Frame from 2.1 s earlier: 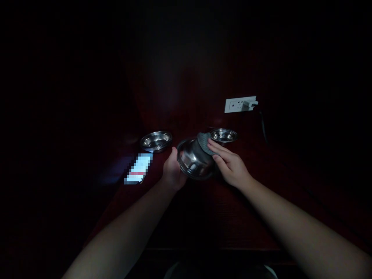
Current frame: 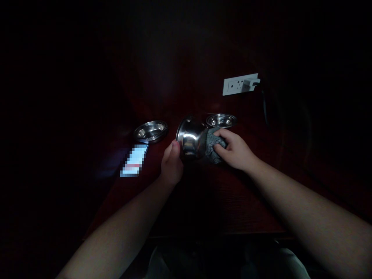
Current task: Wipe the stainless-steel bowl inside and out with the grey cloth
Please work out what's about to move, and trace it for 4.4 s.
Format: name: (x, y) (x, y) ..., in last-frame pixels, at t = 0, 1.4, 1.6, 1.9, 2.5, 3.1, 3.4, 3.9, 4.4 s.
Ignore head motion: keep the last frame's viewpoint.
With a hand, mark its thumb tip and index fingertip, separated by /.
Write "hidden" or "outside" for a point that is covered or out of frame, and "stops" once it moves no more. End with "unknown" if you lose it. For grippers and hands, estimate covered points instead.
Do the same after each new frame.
grey cloth: (214, 146) (216, 149) (210, 154) (202, 164) (211, 146) (216, 140) (215, 143) (215, 143) (211, 145)
left hand: (175, 139)/(186, 145) (165, 133)/(179, 136) (166, 133)/(180, 128) (181, 136)/(194, 137) (192, 147)/(197, 155) (169, 136)/(179, 147) (167, 136)/(175, 143) (168, 134)/(179, 145) (170, 135)/(181, 146)
right hand: (215, 147)/(213, 144) (216, 142)/(213, 142) (211, 151)/(210, 152) (203, 160)/(203, 159) (214, 137)/(218, 136) (214, 139)/(218, 137) (213, 144)/(217, 141) (214, 144)/(218, 140) (210, 149)/(217, 143)

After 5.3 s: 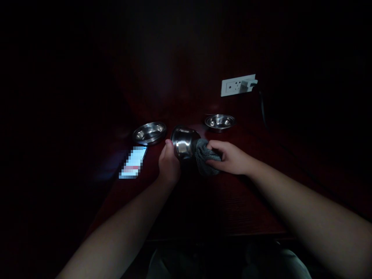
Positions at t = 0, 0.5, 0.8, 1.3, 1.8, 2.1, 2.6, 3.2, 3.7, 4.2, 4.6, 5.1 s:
stainless-steel bowl: (186, 144) (184, 143) (185, 142) (185, 143) (191, 145) (190, 144) (199, 145) (199, 148) (186, 147) (183, 145) (188, 148) (190, 151)
grey cloth: (206, 157) (205, 162) (206, 164) (213, 141) (212, 145) (213, 145) (218, 147) (209, 137) (195, 152) (194, 146) (210, 137) (212, 140)
left hand: (167, 137)/(179, 147) (166, 136)/(178, 144) (166, 135)/(178, 144) (163, 135)/(176, 142) (175, 140)/(186, 143) (175, 140)/(186, 143) (187, 151)/(203, 151) (193, 151)/(206, 151) (175, 141)/(187, 140) (163, 139)/(175, 130) (163, 138)/(180, 131) (166, 139)/(186, 135)
right hand: (208, 162)/(212, 158) (207, 167)/(211, 164) (208, 167)/(210, 165) (223, 147)/(221, 144) (217, 146)/(213, 144) (213, 140)/(215, 139) (212, 142)/(211, 138) (212, 143)/(202, 132) (201, 168)/(182, 161) (204, 161)/(186, 153) (211, 143)/(203, 131) (211, 141)/(205, 132)

